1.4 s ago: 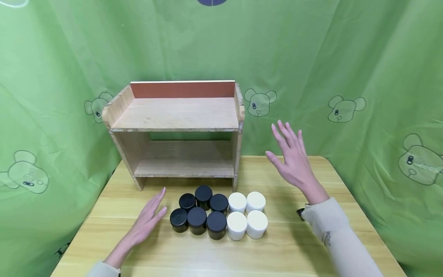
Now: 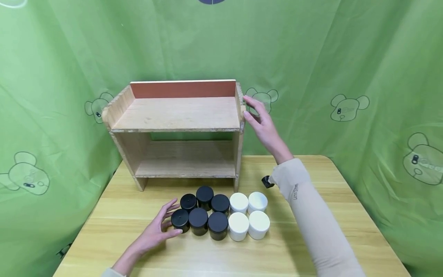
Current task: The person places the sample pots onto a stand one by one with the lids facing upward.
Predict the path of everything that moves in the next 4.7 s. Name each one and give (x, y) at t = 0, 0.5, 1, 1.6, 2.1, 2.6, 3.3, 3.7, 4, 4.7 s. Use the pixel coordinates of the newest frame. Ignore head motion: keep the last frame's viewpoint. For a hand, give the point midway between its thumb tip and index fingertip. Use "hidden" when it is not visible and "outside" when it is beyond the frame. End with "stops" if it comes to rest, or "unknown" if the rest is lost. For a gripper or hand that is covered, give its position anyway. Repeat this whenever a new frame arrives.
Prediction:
small black sample pot: (181, 220) (181, 220) (181, 220) (181, 220) (181, 221) (179, 217) (172, 201) (170, 186) (168, 173) (161, 146)
left hand: (190, 213) (193, 216) (194, 217) (194, 217) (193, 217) (191, 213) (185, 197) (182, 182) (180, 170) (170, 144)

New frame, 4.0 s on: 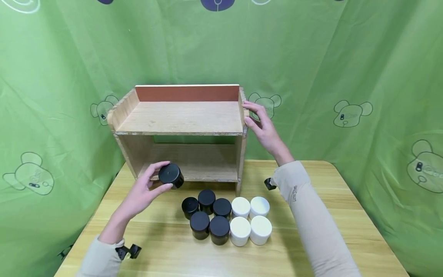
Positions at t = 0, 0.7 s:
small black sample pot: (171, 175) (164, 148)
left hand: (182, 173) (173, 147)

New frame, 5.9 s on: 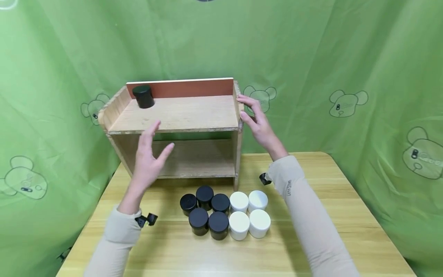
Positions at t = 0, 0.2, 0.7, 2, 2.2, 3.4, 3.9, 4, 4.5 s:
small black sample pot: (189, 204) (189, 204) (189, 204) (189, 203) (189, 204) (186, 195) (185, 187) (184, 185) (180, 174)
left hand: (178, 132) (189, 150) (197, 179) (202, 199) (202, 200) (202, 190) (200, 184) (199, 182) (195, 171)

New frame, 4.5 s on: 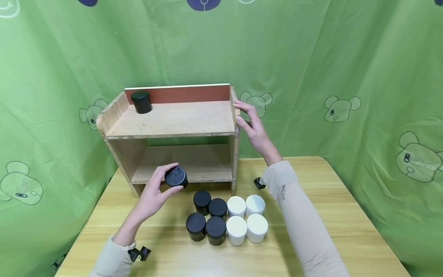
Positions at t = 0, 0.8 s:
small black sample pot: (176, 178) (162, 154)
left hand: (192, 175) (177, 151)

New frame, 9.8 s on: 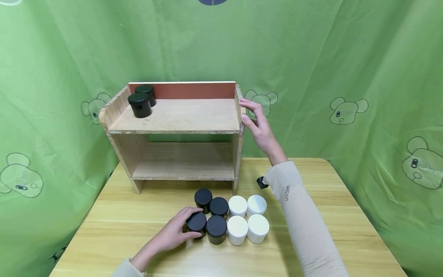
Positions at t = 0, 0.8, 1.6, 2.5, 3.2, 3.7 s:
large black sample pot: (197, 224) (196, 220) (190, 204) (181, 179) (174, 148) (167, 122)
left hand: (214, 219) (212, 215) (208, 199) (197, 173) (189, 144) (182, 116)

